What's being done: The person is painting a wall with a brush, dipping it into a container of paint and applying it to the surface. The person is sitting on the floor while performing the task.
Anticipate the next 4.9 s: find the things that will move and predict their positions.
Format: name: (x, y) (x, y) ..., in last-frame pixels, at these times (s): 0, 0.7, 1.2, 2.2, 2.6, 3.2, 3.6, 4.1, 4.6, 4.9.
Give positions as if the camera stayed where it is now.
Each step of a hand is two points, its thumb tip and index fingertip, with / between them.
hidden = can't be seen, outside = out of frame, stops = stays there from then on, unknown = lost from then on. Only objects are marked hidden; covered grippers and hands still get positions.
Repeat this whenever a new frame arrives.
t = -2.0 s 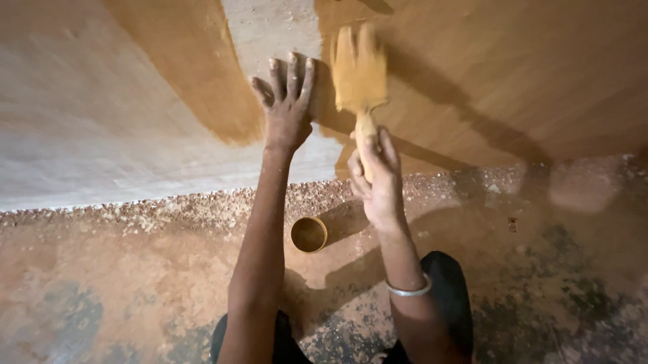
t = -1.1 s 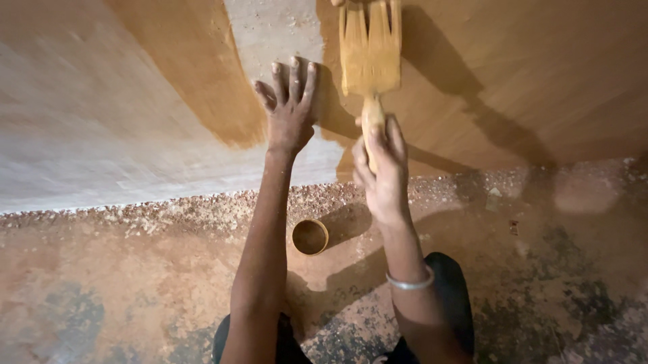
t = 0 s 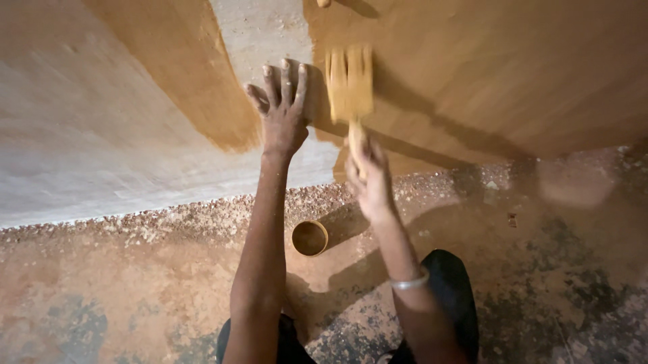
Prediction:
wide paintbrush: (353, 109) (377, 76) (353, 137) (362, 98) (347, 97) (402, 69) (355, 154) (366, 79) (339, 161) (368, 90)
left hand: (294, 118)/(302, 68) (298, 114)/(300, 65) (308, 120)/(299, 67) (301, 113)/(301, 66) (307, 121)/(301, 68) (305, 119)/(300, 67) (308, 120)/(298, 67) (305, 118)/(299, 67) stops
right hand: (356, 145)/(344, 149) (381, 123)/(367, 124) (359, 161)/(349, 170) (371, 145)/(355, 140) (354, 135)/(344, 130) (407, 124)/(388, 119) (359, 176)/(350, 183) (372, 128)/(356, 126) (347, 174)/(341, 188) (376, 136)/(358, 135)

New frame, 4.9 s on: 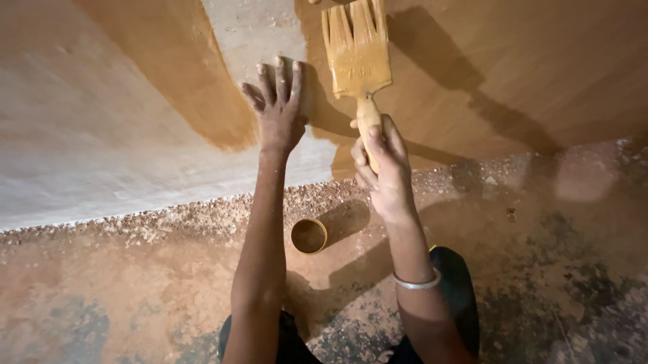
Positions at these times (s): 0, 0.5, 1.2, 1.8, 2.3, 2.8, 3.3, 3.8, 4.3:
wide paintbrush: (362, 83) (337, 158) (343, 166) (350, 137) (370, 92) (344, 164) (336, 109) (366, 90) (345, 164)
left hand: (301, 112)/(296, 62) (304, 114)/(296, 61) (286, 116)/(301, 73) (287, 123)/(303, 81) (287, 123)/(302, 82) (290, 122)/(304, 80) stops
right hand: (371, 129)/(353, 129) (345, 170)/(337, 183) (345, 178)/(343, 186) (355, 164)/(345, 170) (378, 143)/(363, 142) (348, 175)/(341, 179) (344, 144)/(330, 149) (379, 140)/(362, 141) (348, 174)/(343, 182)

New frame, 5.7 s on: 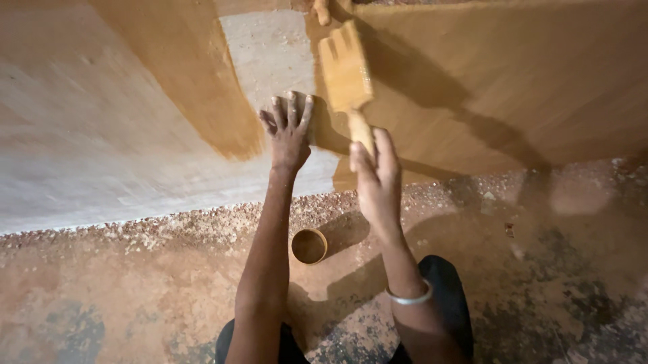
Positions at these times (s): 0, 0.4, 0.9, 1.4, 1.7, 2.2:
wide paintbrush: (351, 96) (332, 95) (297, 102) (289, 97) (302, 96) (280, 84)
left hand: (302, 134)/(310, 98) (299, 134)/(310, 98) (308, 128)/(308, 102) (302, 123)/(302, 101) (296, 130)/(303, 106) (308, 144)/(298, 112)
right hand: (359, 138)/(359, 123) (342, 133)/(339, 124) (317, 144)/(301, 128) (315, 139)/(292, 138) (315, 134)/(290, 130) (307, 131)/(278, 129)

